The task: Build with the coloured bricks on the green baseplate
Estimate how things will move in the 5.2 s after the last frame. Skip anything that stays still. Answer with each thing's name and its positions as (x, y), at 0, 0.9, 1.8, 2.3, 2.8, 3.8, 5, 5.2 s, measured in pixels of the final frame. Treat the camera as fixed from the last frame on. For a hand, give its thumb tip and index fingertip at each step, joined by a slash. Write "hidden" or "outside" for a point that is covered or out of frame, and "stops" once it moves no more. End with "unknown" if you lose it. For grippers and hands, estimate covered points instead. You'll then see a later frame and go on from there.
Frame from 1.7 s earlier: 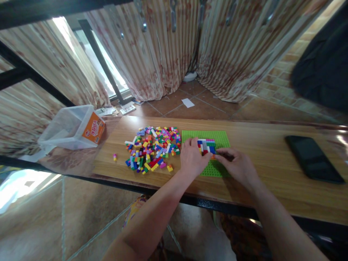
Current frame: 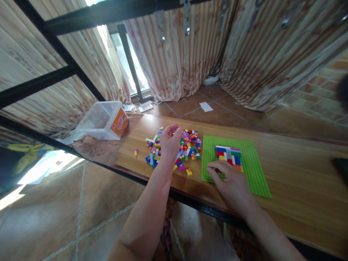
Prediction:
left hand: (181, 128)/(179, 125) (166, 139)/(170, 136) (174, 136)/(177, 131) (174, 142)/(179, 136) (175, 140)/(178, 142) (218, 157)/(224, 153) (219, 160)/(222, 154) (219, 160)/(222, 154)
right hand: (210, 169)/(206, 169) (181, 167)/(178, 165) (194, 162)/(192, 161) (200, 162)/(196, 162) (203, 162)/(198, 160) (244, 164)/(239, 164) stops

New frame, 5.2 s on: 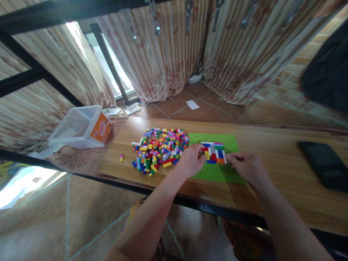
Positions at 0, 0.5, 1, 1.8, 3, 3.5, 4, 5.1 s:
green baseplate with brick build: (215, 157) (215, 157) (221, 155) stops
long white brick: (225, 157) (225, 157) (233, 152) stops
left hand: (204, 156)/(206, 150) (203, 156)/(205, 149) (211, 165)/(215, 152) (165, 151)/(171, 148) (204, 158)/(209, 152) (209, 159)/(213, 153) (174, 150)/(178, 152) (184, 147)/(187, 144)
right hand: (226, 156)/(224, 159) (226, 156)/(223, 160) (235, 152)/(233, 153) (237, 152)/(236, 151) (211, 157)/(208, 152) (213, 157)/(209, 156) (215, 156)/(212, 152) (192, 163)/(189, 163)

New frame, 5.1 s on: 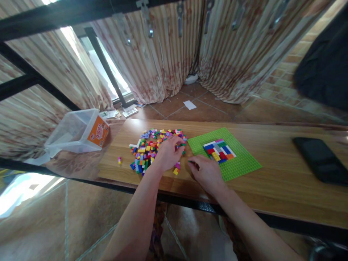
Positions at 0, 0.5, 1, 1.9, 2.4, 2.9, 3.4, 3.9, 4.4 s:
small green brick: hidden (200, 151) (223, 153) (222, 157) hidden hidden hidden hidden hidden
grey brick: (180, 145) (189, 151) (206, 149) (213, 159) (217, 162) (218, 163) (217, 163) stops
left hand: (182, 147)/(185, 144) (196, 153)/(200, 152) (209, 157)/(212, 151) (212, 162)/(219, 156) (213, 164)/(222, 156) (213, 164)/(221, 157) (213, 164)/(220, 158) (213, 165)/(220, 158) (175, 149)/(178, 147)
right hand: (191, 163)/(188, 163) (203, 157)/(199, 151) (226, 156)/(223, 154) (224, 159)/(224, 160) (223, 158)/(223, 160) (226, 156)/(228, 159) (226, 157)/(227, 161) (223, 158)/(226, 162) (221, 156)/(224, 160)

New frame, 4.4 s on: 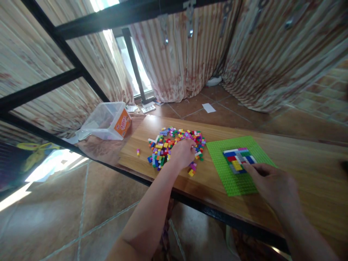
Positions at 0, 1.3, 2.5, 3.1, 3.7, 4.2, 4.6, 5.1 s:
short white brick: hidden (191, 150) (222, 163) (227, 166) stops
left hand: (193, 149)/(196, 148) (190, 151)/(191, 144) (220, 167)/(225, 163) (228, 171)/(230, 158) (233, 172)/(228, 156) (232, 173)/(230, 162) (233, 177)/(231, 165) (237, 182)/(230, 168)
right hand: (244, 165)/(246, 170) (244, 162)/(246, 166) (250, 164)/(252, 164) (249, 167)/(249, 167) (249, 167)/(250, 167) (249, 166)/(250, 167) (250, 166)/(250, 168) (249, 166)/(251, 170)

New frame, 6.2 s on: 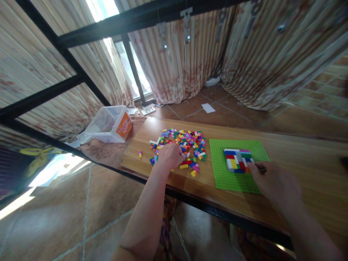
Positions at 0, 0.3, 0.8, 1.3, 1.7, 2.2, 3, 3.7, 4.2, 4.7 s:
long light blue brick: hidden hidden (200, 149) (243, 168) (239, 169) (239, 169) (241, 170) (237, 171) stops
left hand: (180, 157)/(180, 157) (183, 158)/(182, 158) (198, 153)/(197, 153) (234, 167)/(235, 174) (229, 163)/(229, 171) (231, 165)/(228, 167) (230, 166)/(229, 169) (226, 163)/(228, 169) (193, 145)/(197, 148) (193, 155)/(199, 154)
right hand: (249, 163)/(252, 168) (250, 163)/(252, 168) (251, 163)/(251, 166) (246, 171)/(240, 165) (245, 170)/(240, 170) (245, 168)/(242, 167) (247, 166)/(247, 168) (256, 164)/(252, 165) (238, 162)/(238, 151) (235, 164)/(237, 153)

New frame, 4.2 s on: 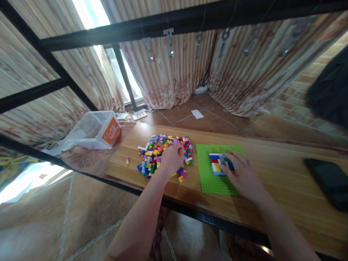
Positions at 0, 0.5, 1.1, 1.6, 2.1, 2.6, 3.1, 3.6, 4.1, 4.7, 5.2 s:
small purple brick: hidden (185, 158) (194, 155) (217, 161) (217, 159) (226, 157) (221, 157) (221, 158) (219, 158) (221, 158) hidden
left hand: (181, 151)/(184, 153) (181, 161)/(186, 159) (194, 159)/(199, 157) (219, 162)/(220, 160) (217, 159)/(224, 159) (206, 161)/(207, 154) (210, 164)/(211, 156) (209, 165)/(211, 156) (191, 149)/(193, 144) (184, 147)/(186, 144) (201, 153)/(204, 150)
right hand: (222, 166)/(222, 155) (219, 168)/(221, 158) (228, 162)/(225, 158) (220, 165)/(216, 159) (218, 162)/(214, 158) (228, 152)/(224, 154) (222, 155)/(219, 157) (221, 155)/(218, 158) (221, 157)/(218, 158) (223, 160)/(219, 159) (225, 153)/(221, 152)

